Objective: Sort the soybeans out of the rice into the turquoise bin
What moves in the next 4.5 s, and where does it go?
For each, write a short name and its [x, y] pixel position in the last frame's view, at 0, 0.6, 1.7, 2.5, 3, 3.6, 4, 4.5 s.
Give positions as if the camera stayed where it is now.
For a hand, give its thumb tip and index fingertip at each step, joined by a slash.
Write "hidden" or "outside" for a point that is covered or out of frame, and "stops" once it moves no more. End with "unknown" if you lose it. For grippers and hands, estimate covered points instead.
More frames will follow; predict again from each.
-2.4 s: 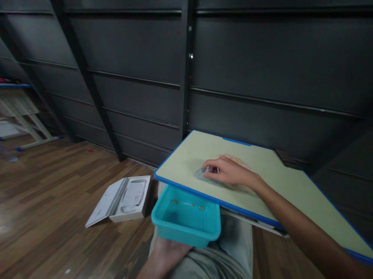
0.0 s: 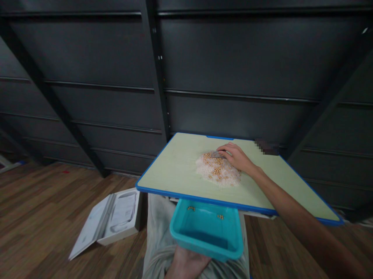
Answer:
clear plastic protractor: [217, 155] [218, 158] [216, 162] [215, 161] [220, 155] [215, 162] [213, 165] [211, 168]
left hand: [198, 228]/[202, 214] [197, 226]/[202, 218] [195, 224]/[201, 215] [198, 224]/[204, 214] [196, 220]/[204, 211] [200, 225]/[204, 215] [201, 224]/[206, 212] [199, 222]/[207, 210]
right hand: [220, 152]/[215, 154] [217, 154]/[212, 156] [215, 158]/[211, 161] [215, 155]/[210, 157] [219, 152]/[215, 153] [214, 157]/[208, 158] [211, 160]/[205, 161] [209, 164]/[204, 168]

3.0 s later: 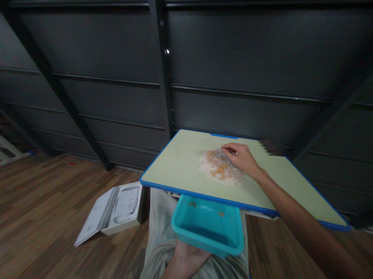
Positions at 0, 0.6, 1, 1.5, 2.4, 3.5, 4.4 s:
clear plastic protractor: [223, 153] [219, 160] [217, 163] [215, 166] [217, 165] [214, 170] [213, 179]
right hand: [223, 150]/[219, 151] [218, 155]/[212, 156] [215, 158]/[209, 159] [213, 162]/[207, 166] [216, 158]/[211, 160] [211, 165]/[208, 167] [208, 174]/[205, 175]

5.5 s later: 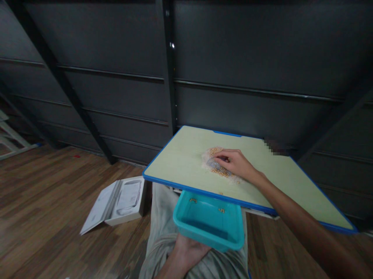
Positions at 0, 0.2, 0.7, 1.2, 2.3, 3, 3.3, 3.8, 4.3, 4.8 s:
clear plastic protractor: [216, 164] [215, 165] [214, 166] [214, 165] [211, 174] [212, 173] [211, 174] [209, 179] [210, 184] [212, 178]
left hand: [202, 213]/[210, 202] [200, 213]/[210, 203] [201, 213]/[210, 202] [200, 210]/[209, 201] [200, 212]/[208, 210] [199, 211]/[209, 208] [200, 213]/[208, 211] [198, 210]/[209, 209] [201, 208]/[208, 206] [198, 208]/[206, 200]
right hand: [215, 160]/[210, 160] [213, 161]/[209, 162] [212, 162]/[207, 163] [212, 161]/[208, 162] [207, 168]/[203, 168] [207, 167]/[204, 167] [206, 169]/[202, 169] [205, 173]/[201, 173] [203, 181]/[201, 179] [206, 172]/[203, 171]

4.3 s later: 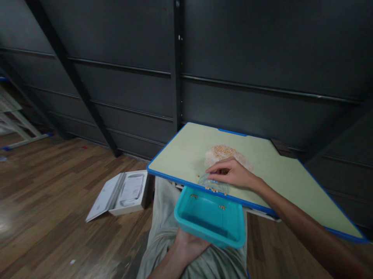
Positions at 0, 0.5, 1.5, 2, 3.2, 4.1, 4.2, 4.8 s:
clear plastic protractor: [213, 182] [215, 176] [214, 176] [220, 162] [219, 167] [217, 174] [217, 172] [219, 162]
left hand: [202, 205]/[210, 203] [199, 205]/[208, 197] [199, 207]/[207, 197] [198, 208]/[203, 197] [197, 207]/[203, 197] [195, 206]/[203, 197] [196, 207]/[202, 197] [197, 209]/[201, 204]
right hand: [206, 179]/[204, 176] [209, 169]/[206, 169] [209, 171]/[205, 170] [217, 157]/[214, 157] [215, 161]/[212, 162] [212, 170]/[209, 169] [213, 167]/[210, 167] [218, 157]/[214, 158]

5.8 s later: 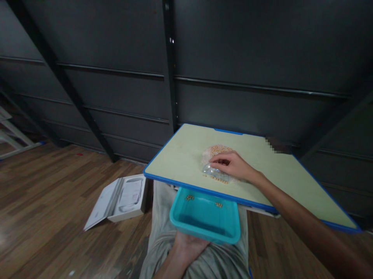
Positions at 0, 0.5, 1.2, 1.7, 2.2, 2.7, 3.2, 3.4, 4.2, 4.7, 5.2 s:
clear plastic protractor: [214, 172] [214, 176] [212, 184] [214, 169] [214, 174] [214, 182] [215, 182] [215, 178] [217, 161] [222, 157] [220, 159]
left hand: [198, 210]/[202, 206] [197, 209]/[202, 205] [199, 205]/[206, 204] [198, 209]/[204, 198] [198, 208]/[203, 200] [199, 209]/[203, 204] [200, 207]/[204, 199] [198, 208]/[204, 200] [198, 209]/[205, 200] [196, 210]/[200, 205] [194, 208]/[203, 198]
right hand: [210, 166]/[207, 167] [208, 170]/[206, 170] [205, 180]/[204, 179] [210, 165]/[209, 166] [208, 169]/[207, 169] [206, 178]/[206, 178] [206, 180]/[206, 179] [208, 173]/[207, 174] [215, 158]/[211, 159] [221, 153]/[216, 154] [220, 155]/[214, 155]

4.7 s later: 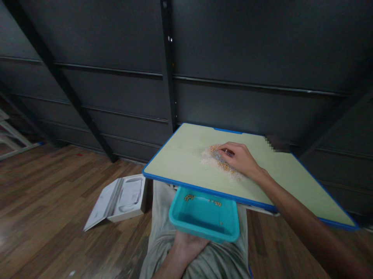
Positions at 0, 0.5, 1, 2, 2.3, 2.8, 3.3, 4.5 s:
clear plastic protractor: [221, 157] [219, 158] [216, 162] [214, 170] [214, 174] [213, 183] [216, 179] [215, 173]
left hand: [196, 209]/[200, 204] [194, 207]/[202, 197] [192, 207]/[202, 197] [197, 207]/[203, 195] [197, 207]/[204, 198] [198, 207]/[207, 203] [199, 206]/[208, 195] [199, 208]/[207, 200]
right hand: [220, 152]/[215, 154] [219, 154]/[214, 155] [215, 157]/[210, 157] [210, 165]/[207, 166] [209, 170]/[206, 170] [205, 180]/[204, 178] [207, 175]/[207, 175] [209, 168]/[208, 169]

